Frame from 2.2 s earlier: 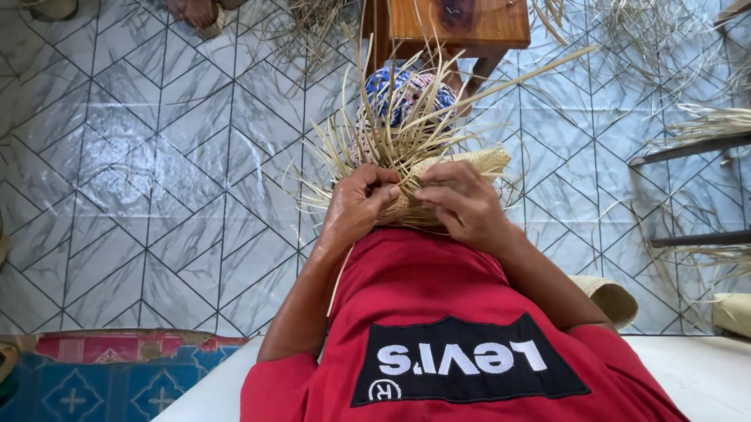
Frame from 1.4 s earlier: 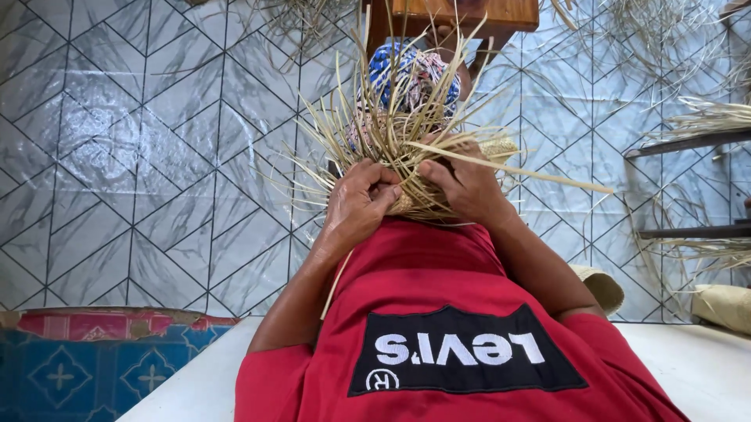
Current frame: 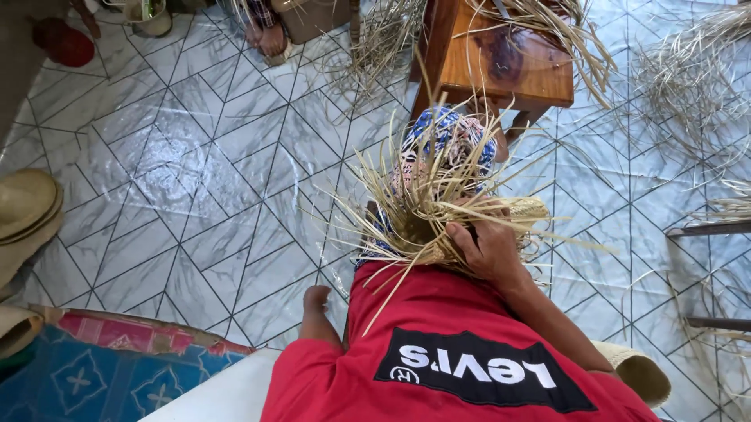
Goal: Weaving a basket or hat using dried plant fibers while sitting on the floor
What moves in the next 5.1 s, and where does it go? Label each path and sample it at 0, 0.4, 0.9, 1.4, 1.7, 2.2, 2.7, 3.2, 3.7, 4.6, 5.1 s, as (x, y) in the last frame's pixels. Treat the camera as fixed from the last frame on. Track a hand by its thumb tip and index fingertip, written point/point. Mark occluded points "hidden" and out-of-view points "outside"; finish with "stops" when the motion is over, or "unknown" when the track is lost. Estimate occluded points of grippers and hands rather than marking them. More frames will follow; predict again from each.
partly woven straw hat with loose fibers: (452, 227) (451, 228) (453, 226) (452, 228) (449, 232) (457, 230) (452, 234) (449, 226) (460, 215) (464, 216) (456, 210)
left hand: (330, 287)/(325, 291) (357, 263)/(356, 270) (352, 279)/(346, 287) (59, 334)/(75, 365) (239, 282)/(232, 294) (267, 189)/(264, 177) (246, 277)/(247, 284) (264, 216)/(245, 210) (451, 228)/(441, 214) (434, 205)/(431, 208) (426, 201)/(425, 198)
right hand: (441, 225)/(453, 212) (445, 227)/(458, 218) (446, 229)/(456, 210) (453, 229)/(453, 214) (442, 230)/(455, 213) (444, 228)/(457, 217) (452, 232)/(460, 226) (441, 216)/(454, 200) (455, 213)/(465, 197) (467, 207)/(476, 196) (463, 199)/(465, 182)

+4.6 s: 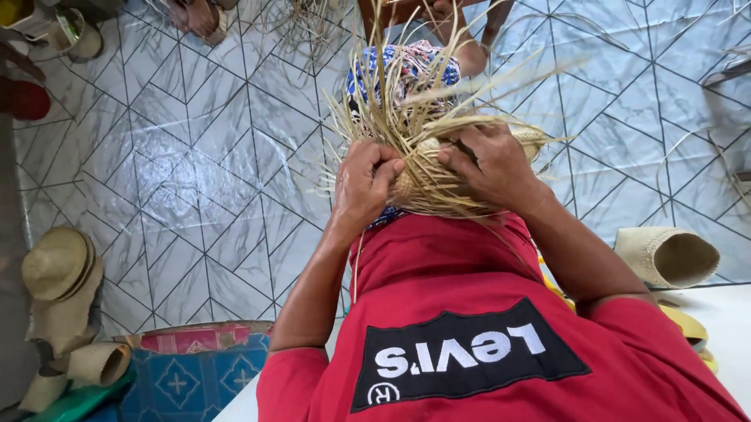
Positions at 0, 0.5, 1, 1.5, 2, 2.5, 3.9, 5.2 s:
partly woven straw hat with loose fibers: (437, 164) (426, 160) (424, 159) (422, 157) (423, 164) (422, 162) (423, 163) (420, 158)
left hand: (400, 161)/(398, 164) (391, 157)/(391, 153) (392, 161)/(394, 160) (393, 164)/(393, 160) (394, 163)/(395, 162) (395, 162)/(394, 161) (395, 165)/(390, 168) (381, 153)/(381, 159)
right hand: (435, 155)/(445, 136) (427, 148)/(426, 125) (417, 192)/(415, 186) (404, 177)/(414, 172) (406, 141)/(402, 144) (404, 148)/(416, 151) (401, 161)/(408, 163) (402, 206)/(401, 200)

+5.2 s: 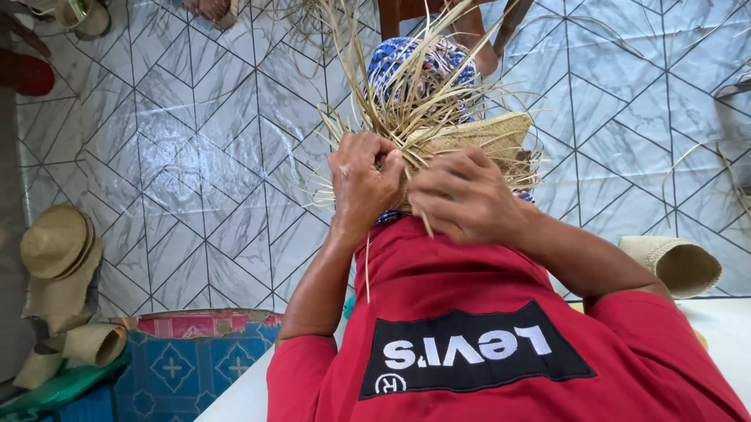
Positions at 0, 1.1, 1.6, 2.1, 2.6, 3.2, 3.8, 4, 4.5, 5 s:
left hand: (397, 150)/(396, 156) (414, 179)/(403, 180) (411, 173)/(408, 169) (416, 169)/(410, 173) (412, 170)/(409, 170) (421, 164)/(418, 162) (410, 161)/(401, 157) (419, 158)/(411, 157) (422, 158)/(417, 157) (428, 148)/(416, 155)
right hand: (417, 204)/(415, 199) (410, 165)/(417, 171) (416, 154)/(420, 154) (403, 153)/(420, 151) (427, 190)/(432, 190) (429, 176)/(453, 177) (430, 182)/(434, 181) (427, 179)/(439, 178) (431, 180)/(439, 185) (436, 148)/(442, 166)

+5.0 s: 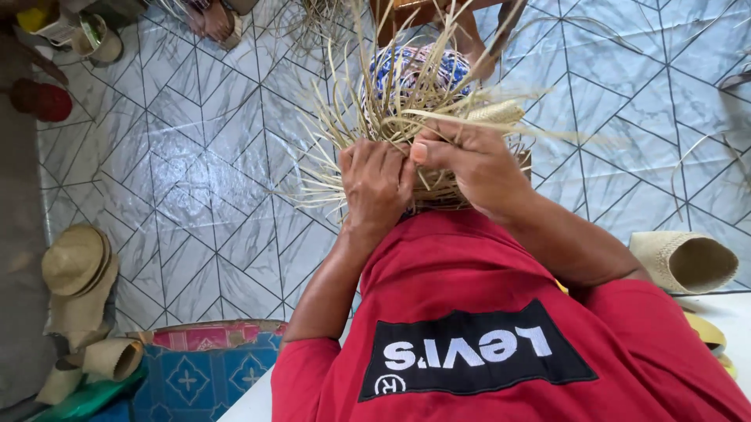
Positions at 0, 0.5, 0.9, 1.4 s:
left hand: (416, 149)/(404, 156) (404, 160)/(399, 169) stops
right hand: (417, 147)/(426, 165) (429, 140)/(396, 94) (411, 151)/(404, 137) (377, 150)/(387, 144)

